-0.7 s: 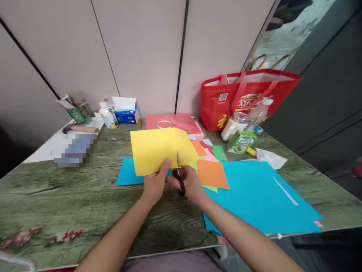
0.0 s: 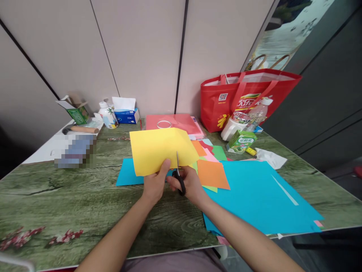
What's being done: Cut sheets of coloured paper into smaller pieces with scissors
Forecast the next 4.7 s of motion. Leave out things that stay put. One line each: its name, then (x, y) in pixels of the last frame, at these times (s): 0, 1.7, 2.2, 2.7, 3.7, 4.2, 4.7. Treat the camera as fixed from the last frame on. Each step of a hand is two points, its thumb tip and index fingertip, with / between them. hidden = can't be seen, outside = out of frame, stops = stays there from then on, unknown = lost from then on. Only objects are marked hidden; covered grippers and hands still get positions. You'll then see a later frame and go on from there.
black-handled scissors: (179, 175) (181, 176) (183, 176) (182, 175) (191, 162) (197, 160) (182, 170)
yellow paper sheet: (162, 150) (171, 152) (175, 152) (172, 152) (163, 181) (167, 157) (157, 146)
left hand: (168, 161)/(165, 154) (170, 164)/(168, 159) (172, 164)/(170, 161) (169, 162)/(166, 158) (162, 156)/(164, 161) (173, 170)/(172, 158) (159, 152)/(152, 144)
right hand: (164, 180)/(170, 171) (166, 177)/(173, 173) (166, 176)/(171, 168) (166, 177)/(170, 170) (181, 160)/(180, 160) (189, 154)/(192, 153) (171, 173)/(172, 167)

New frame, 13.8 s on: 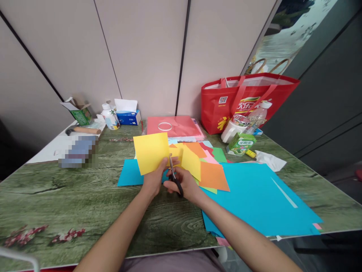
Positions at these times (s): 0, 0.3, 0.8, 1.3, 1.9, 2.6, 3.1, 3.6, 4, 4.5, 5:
black-handled scissors: (174, 178) (177, 178) (179, 176) (178, 174) (185, 167) (184, 171) (181, 173) (189, 164) (184, 170) (195, 160) (202, 161)
yellow paper sheet: hidden (161, 153) (185, 155) stops
small blue paper sheet: (135, 174) (135, 174) (135, 174) (153, 171) (145, 175) (147, 214) (148, 217) (150, 210) (164, 172) (171, 165) (177, 150)
right hand: (163, 184)/(168, 178) (167, 182)/(171, 176) (171, 175)/(173, 167) (170, 175)/(173, 165) (175, 165)/(178, 161) (172, 169)/(177, 162) (170, 174)/(174, 168) (181, 160)/(182, 159) (180, 162)/(169, 165) (183, 161)/(183, 155) (194, 154)/(197, 156)

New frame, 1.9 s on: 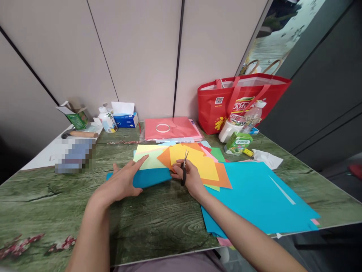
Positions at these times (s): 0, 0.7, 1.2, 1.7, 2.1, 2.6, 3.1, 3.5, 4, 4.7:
black-handled scissors: (184, 168) (183, 172) (180, 174) (187, 165) (183, 172) (193, 161) (201, 162) (202, 158) (168, 188) (174, 181)
small blue paper sheet: (144, 178) (147, 217) (148, 221) (150, 213) (163, 175) (170, 166) (174, 152) (171, 147) (146, 135) (153, 139)
left hand: (138, 187)/(145, 157) (145, 183)/(145, 169) (155, 185)/(150, 177) (157, 170)/(149, 173) (143, 150)/(151, 150) (148, 154)/(147, 143) (154, 178)/(171, 157) (163, 155)/(164, 152) (148, 147)/(157, 143) (161, 154)/(169, 154)
right hand: (174, 166)/(177, 163) (171, 171)/(176, 163) (169, 176)/(173, 169) (179, 162)/(180, 161) (179, 163)/(167, 168) (181, 163)/(182, 157) (193, 155)/(195, 157) (194, 153)/(198, 150) (159, 202)/(162, 188) (165, 192)/(168, 182)

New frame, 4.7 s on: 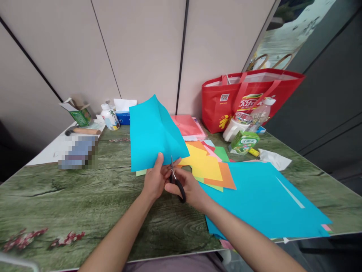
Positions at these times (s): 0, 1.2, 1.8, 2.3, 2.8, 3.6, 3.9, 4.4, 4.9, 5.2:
left hand: (162, 152)/(171, 153) (162, 153)/(171, 153) (162, 154)/(172, 153) (162, 154)/(173, 154) (162, 154)/(177, 158) (161, 154)/(178, 159) (161, 155)/(177, 158) (165, 157)/(169, 161) (165, 157)/(169, 162) (165, 158)/(171, 165)

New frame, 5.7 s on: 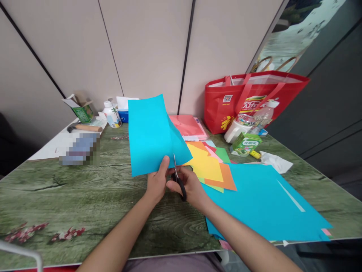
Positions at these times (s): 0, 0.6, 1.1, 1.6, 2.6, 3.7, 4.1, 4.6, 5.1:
small blue paper sheet: (156, 138) (158, 140) (158, 140) (166, 150) (163, 148) stops
left hand: (167, 157)/(171, 158) (168, 160)/(171, 160) (169, 160)/(172, 163) (168, 159)/(172, 161) (169, 157)/(163, 151) stops
right hand: (166, 186)/(171, 177) (167, 185)/(172, 177) (167, 184)/(171, 177) (167, 184)/(171, 177) (168, 182)/(176, 178) (167, 181)/(177, 180) (169, 179)/(177, 178) (168, 179)/(179, 181) (168, 180)/(177, 182)

